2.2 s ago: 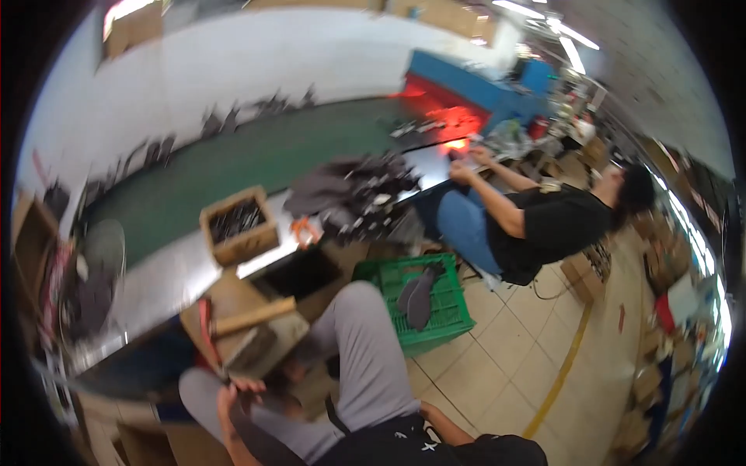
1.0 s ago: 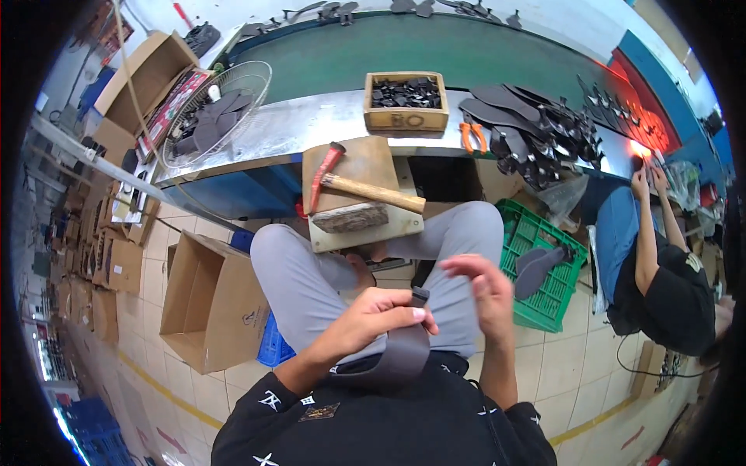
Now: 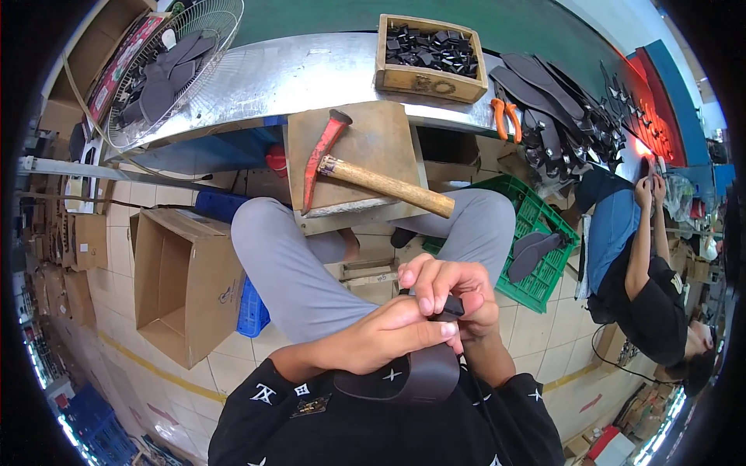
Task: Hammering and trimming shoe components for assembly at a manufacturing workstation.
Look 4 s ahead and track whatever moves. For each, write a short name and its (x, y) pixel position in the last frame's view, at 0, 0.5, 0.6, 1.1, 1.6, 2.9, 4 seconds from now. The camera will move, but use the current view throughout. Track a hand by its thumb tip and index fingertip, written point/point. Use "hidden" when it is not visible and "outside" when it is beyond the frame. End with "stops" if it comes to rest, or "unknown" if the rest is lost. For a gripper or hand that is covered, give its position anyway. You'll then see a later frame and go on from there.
dark heeled shoe sole: (424, 373) (395, 363) (402, 366) (419, 385) (418, 400) (415, 407) (407, 389)
left hand: (452, 329)/(463, 339) (422, 308)/(434, 331) (430, 317)/(433, 329) (443, 333)/(455, 350) (450, 354)/(469, 350) (438, 365)/(449, 386) (430, 342)/(433, 355)
right hand: (485, 303)/(434, 310) (466, 283)/(398, 292) (476, 286)/(399, 292) (486, 312)/(418, 321) (482, 339)/(424, 333) (465, 344)/(416, 341) (467, 287)/(423, 294)

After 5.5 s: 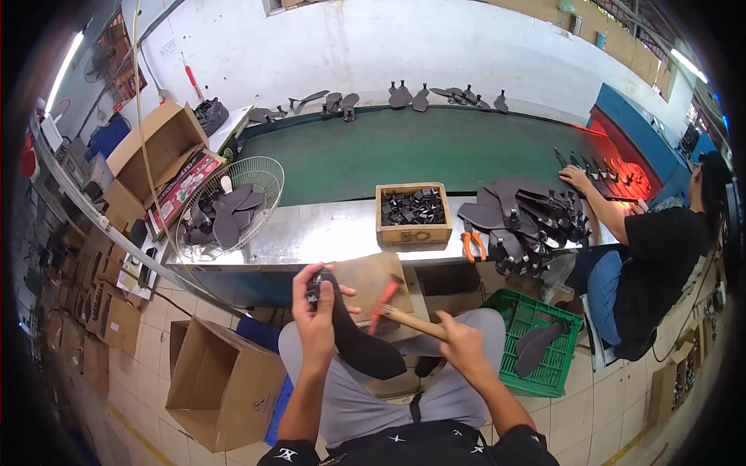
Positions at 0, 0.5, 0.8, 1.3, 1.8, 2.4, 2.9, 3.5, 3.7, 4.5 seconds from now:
red-headed hammer with wooden handle: (402, 317) (516, 351) (506, 339) (522, 289) (509, 313) (394, 247) (412, 255) (428, 265) (414, 264) (380, 283)
dark heeled shoe sole: (352, 336) (386, 322) (386, 322) (386, 322) (386, 322) (396, 326) (403, 344) (397, 345) stops
small black heel tip: hidden hidden hidden (435, 262) (451, 332) (375, 268) (387, 274) (401, 284) (388, 286) hidden
left hand: (326, 282)/(320, 264) (399, 210)/(392, 197) (400, 217)/(397, 215) (429, 275)/(440, 270) (399, 310)/(392, 291) (379, 277)/(368, 258) (388, 304)/(359, 291) (381, 295)/(367, 270) (384, 298)/(378, 281) (382, 301)/(379, 287)
right hand: (445, 338)/(440, 315) (499, 355)/(490, 360) (484, 338)/(476, 340) (487, 300)/(481, 287) (457, 341)/(458, 330) (384, 271)/(383, 262) (395, 280)/(393, 273) (408, 290)/(407, 282) (398, 290)/(397, 280) (395, 296)/(392, 283)

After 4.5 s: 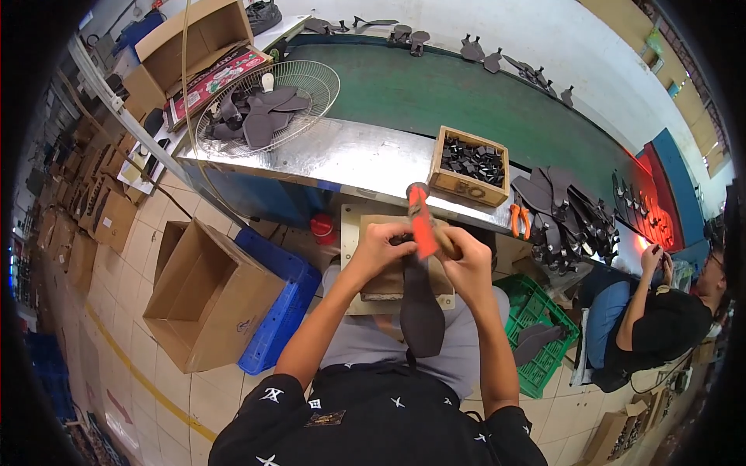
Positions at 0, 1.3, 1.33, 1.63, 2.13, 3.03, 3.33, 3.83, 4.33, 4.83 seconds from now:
red-headed hammer with wooden handle: (425, 227) (495, 245) (493, 244) (410, 265) (420, 277) (420, 277) (409, 271) (483, 323) (505, 343) (533, 327)
dark heeled shoe sole: (420, 303) (413, 307) (411, 310) (408, 389) (453, 352) hidden hidden hidden hidden hidden
dark heeled shoe sole: hidden hidden hidden hidden hidden (529, 161) (372, 261) (395, 287) (398, 280) (398, 280)
small black heel tip: hidden (417, 254) (419, 263) (429, 331) hidden hidden hidden hidden hidden hidden
left hand: (417, 247)/(417, 231) (411, 270)/(411, 259) (411, 281)/(413, 270) (426, 353)/(413, 358) (425, 371)/(442, 355) (437, 221)/(422, 172) (415, 280)/(371, 200) (406, 213)/(392, 190) (439, 148)/(440, 148) (465, 151)/(462, 145)
right hand: (439, 246)/(440, 231) (474, 270)/(478, 256) (479, 270)/(484, 255) (425, 289)/(423, 260) (501, 326)/(481, 311) (518, 163)/(513, 169) (437, 276)/(480, 234) (463, 341)/(471, 328) (493, 339)/(492, 336) (517, 322)/(517, 310)

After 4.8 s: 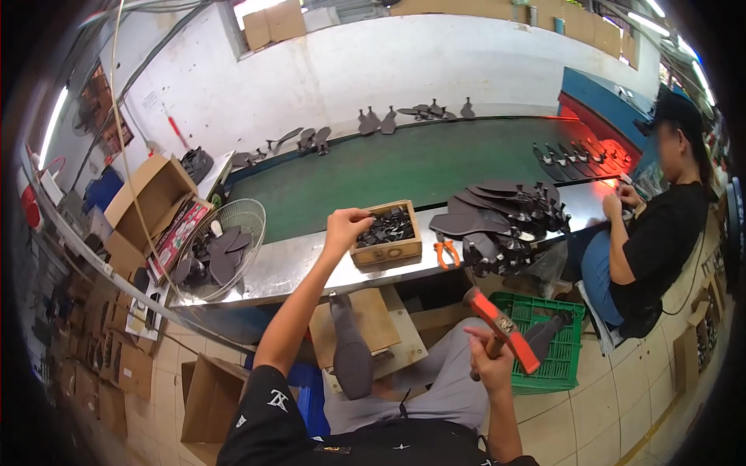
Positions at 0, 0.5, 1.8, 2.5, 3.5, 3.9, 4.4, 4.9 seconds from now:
red-headed hammer with wooden handle: (499, 336) (473, 308) (364, 304) (411, 295) (362, 334) (375, 335) stops
dark heeled shoe sole: (350, 349) (350, 349) (369, 367) (371, 365) (343, 422) (308, 436) (296, 434) (223, 241)
small black heel tip: hidden (402, 318) hidden (358, 312) (358, 380) (387, 430) (379, 424) hidden
left hand: (371, 223)/(368, 219) (391, 327)/(396, 322) (359, 318)/(355, 306) (361, 323)/(349, 296) (358, 396)/(370, 394) (372, 444)/(389, 447) (360, 441)/(375, 440) (176, 260)/(170, 259)
right hand: (470, 340)/(466, 330) (406, 323)/(402, 307) (361, 313)/(361, 302) (387, 334)/(388, 301) (372, 355)/(357, 335) (378, 435)/(377, 418) (380, 427)/(369, 405) (508, 233)/(511, 236)

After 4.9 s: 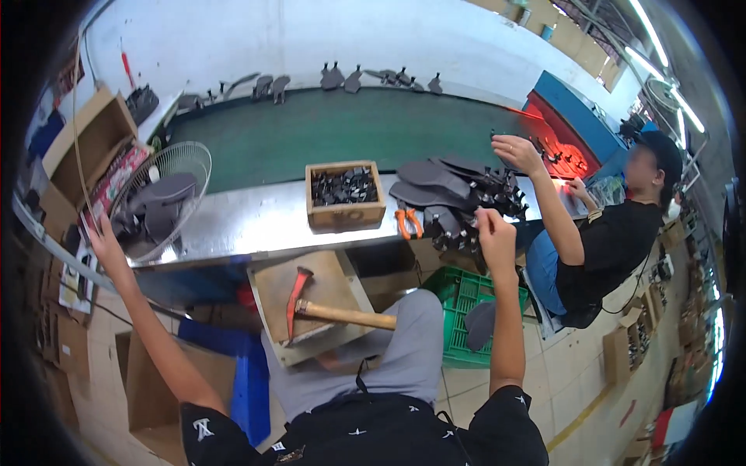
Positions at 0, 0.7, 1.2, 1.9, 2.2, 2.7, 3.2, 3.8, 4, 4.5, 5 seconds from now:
red-headed hammer with wooden handle: (330, 312) (330, 312) (342, 312) (358, 311) (441, 338) (439, 341) (454, 330) (459, 307) (441, 307) (416, 303) (318, 246)
dark heeled shoe sole: (431, 177) (436, 176) (438, 163) (303, 337) (315, 323) (308, 310) (308, 310) (308, 310) (308, 310) (308, 310) (331, 333)
small black heel tip: hidden hidden hidden hidden hidden hidden hidden (388, 328) (376, 332) (354, 330) (309, 268)
left hand: (103, 217)/(96, 215) (306, 242)/(297, 215) (334, 248)/(318, 210) (281, 266)/(281, 257) (294, 237)/(283, 225) (310, 183)/(309, 179) (334, 192)/(333, 190) (381, 343)/(377, 334) (365, 345)/(368, 343) (347, 337)/(346, 332) (313, 278)/(303, 267)
right hand: (475, 212)/(475, 214) (449, 187)/(450, 175) (437, 173)/(436, 154) (396, 311)/(399, 316) (438, 371)/(437, 379) (421, 348)/(420, 352) (429, 334)/(427, 335) (394, 343)/(398, 319) (386, 348)/(385, 325) (360, 341)/(361, 324) (317, 271)/(312, 260)

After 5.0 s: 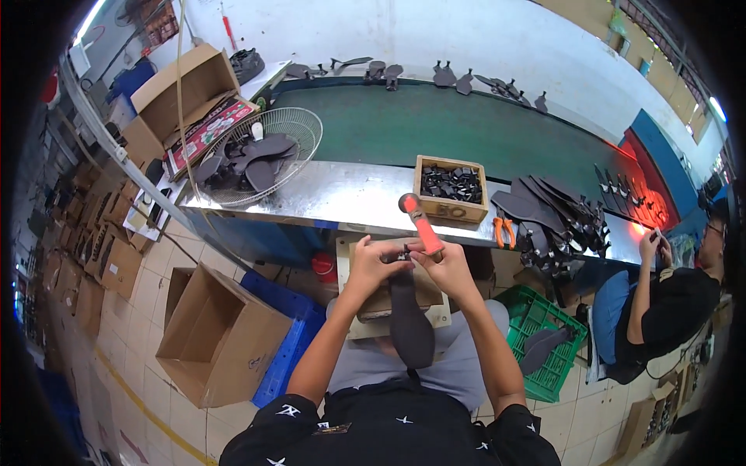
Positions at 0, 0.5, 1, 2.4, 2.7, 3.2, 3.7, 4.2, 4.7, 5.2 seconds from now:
red-headed hammer with wooden handle: (424, 231) (407, 251) (442, 256) (381, 233) (390, 269) (410, 286) stops
orange-handled pliers: (504, 230) (504, 230) (504, 230) (504, 230) (504, 230) (504, 230) (504, 230) (504, 230) (501, 225) (492, 307)
dark heeled shoe sole: (408, 317) (413, 319) (410, 319) (380, 353) (396, 374) (409, 426) (416, 453) (423, 438) (406, 406) (415, 405)
small black heel tip: (407, 250) (404, 253) (402, 257) hidden hidden (458, 388) (460, 407) (448, 382) (428, 353) (426, 352)
left hand: (408, 261)/(400, 249) (403, 267)/(399, 255) (401, 267)/(402, 251) (381, 313)/(396, 302) (426, 347)/(434, 348) (446, 399)/(454, 405) (440, 429)/(444, 425) (444, 406)/(430, 408) (432, 370)/(414, 383) (430, 366)/(431, 372)
right hand: (417, 254)/(413, 243) (411, 265)/(408, 249) (439, 283)/(438, 265) (404, 271)/(409, 252) (414, 306)/(406, 292) (458, 401)/(452, 378) (465, 422)/(444, 385) (471, 390)/(449, 361) (496, 237)/(509, 236) (489, 328)/(487, 336)

